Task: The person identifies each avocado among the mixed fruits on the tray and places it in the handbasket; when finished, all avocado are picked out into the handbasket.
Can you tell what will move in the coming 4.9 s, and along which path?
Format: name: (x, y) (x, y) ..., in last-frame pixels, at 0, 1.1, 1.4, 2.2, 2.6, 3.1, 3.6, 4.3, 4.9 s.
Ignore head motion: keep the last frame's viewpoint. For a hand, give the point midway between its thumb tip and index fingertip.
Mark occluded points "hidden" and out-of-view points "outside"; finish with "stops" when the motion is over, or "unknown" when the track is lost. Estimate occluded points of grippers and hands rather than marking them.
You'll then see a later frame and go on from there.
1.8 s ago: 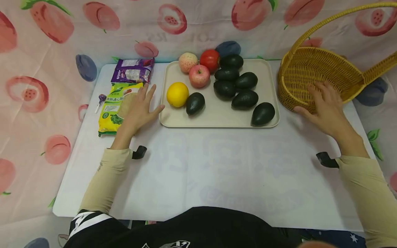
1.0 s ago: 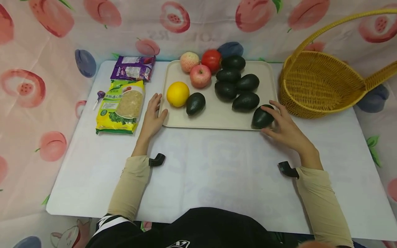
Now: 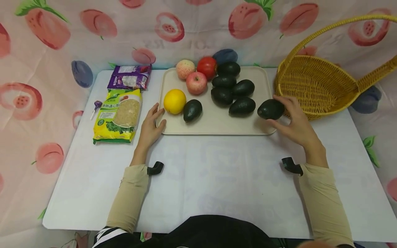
dark green avocado: (271, 110) (301, 96) (300, 97) (297, 98) stops
right hand: (272, 112) (301, 95) (301, 94) (297, 95) (298, 94) (300, 90) (281, 94) (247, 101) (242, 109)

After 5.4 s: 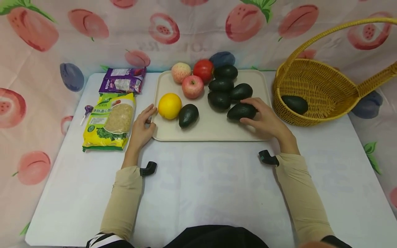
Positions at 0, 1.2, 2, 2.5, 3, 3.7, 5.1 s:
dark green avocado: (242, 112) (276, 97) (305, 94) (321, 96) (323, 98) (315, 99) (312, 106)
right hand: (242, 112) (279, 98) (309, 94) (324, 96) (326, 94) (318, 94) (313, 88)

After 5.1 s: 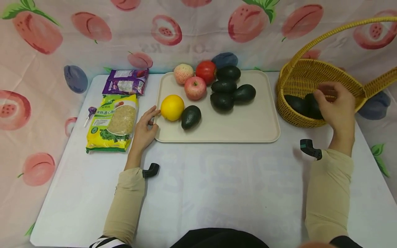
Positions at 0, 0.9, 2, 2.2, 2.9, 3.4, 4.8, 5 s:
dark green avocado: (191, 117) (191, 117) (191, 117) (191, 117) (193, 119) (193, 120) (218, 100) (224, 97)
right hand: (317, 89) (275, 92) (210, 120) (204, 120) (193, 125) (191, 124) (218, 103) (226, 99)

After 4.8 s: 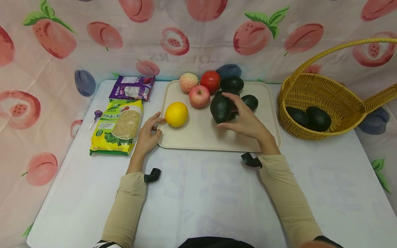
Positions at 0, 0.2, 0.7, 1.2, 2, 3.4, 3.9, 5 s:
dark green avocado: (221, 107) (228, 105) (242, 99) (257, 96) (292, 90) (303, 93) (298, 95) (296, 100)
right hand: (222, 110) (229, 107) (243, 101) (260, 97) (295, 94) (304, 92) (300, 92) (294, 96)

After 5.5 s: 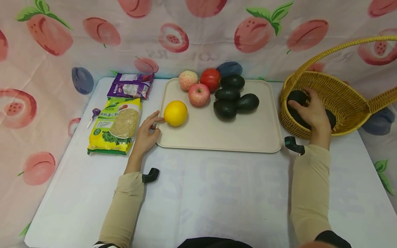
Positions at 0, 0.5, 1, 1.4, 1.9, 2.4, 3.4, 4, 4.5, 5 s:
dark green avocado: (247, 103) (247, 103) (247, 103) (247, 103) (247, 103) (247, 103) (248, 104) (249, 106) (253, 104) (262, 102)
right hand: (298, 93) (303, 89) (298, 91) (293, 94) (280, 98) (266, 99) (251, 102) (253, 106) (257, 104) (265, 102)

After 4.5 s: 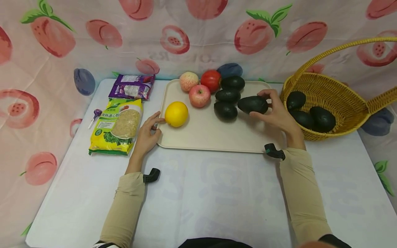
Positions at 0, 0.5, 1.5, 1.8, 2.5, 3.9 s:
dark green avocado: (253, 105) (262, 103) (281, 101) (287, 100) (303, 101) (319, 105)
right hand: (257, 105) (265, 103) (284, 100) (289, 100) (307, 101) (321, 101)

